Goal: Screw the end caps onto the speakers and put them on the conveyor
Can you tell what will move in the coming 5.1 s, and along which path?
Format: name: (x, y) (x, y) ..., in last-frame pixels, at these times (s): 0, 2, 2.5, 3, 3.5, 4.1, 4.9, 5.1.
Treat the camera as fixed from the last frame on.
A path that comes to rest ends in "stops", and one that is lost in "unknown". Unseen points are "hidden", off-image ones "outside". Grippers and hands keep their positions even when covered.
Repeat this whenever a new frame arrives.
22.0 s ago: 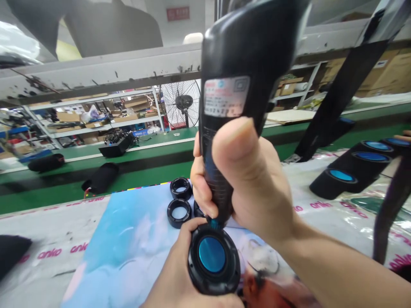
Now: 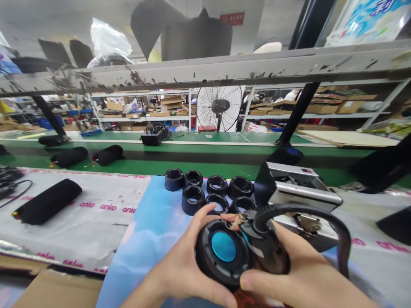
black electric screwdriver: (265, 248) hidden (377, 172) outside outside (359, 119) (374, 175) (380, 179)
black cylindrical speaker with blue disc: (222, 255) hidden (275, 237) (277, 239) (280, 239) (277, 241) (283, 239) (279, 239)
black ring end cap: (222, 252) hidden (273, 238) (275, 239) (278, 239) (275, 241) (279, 239) (276, 239)

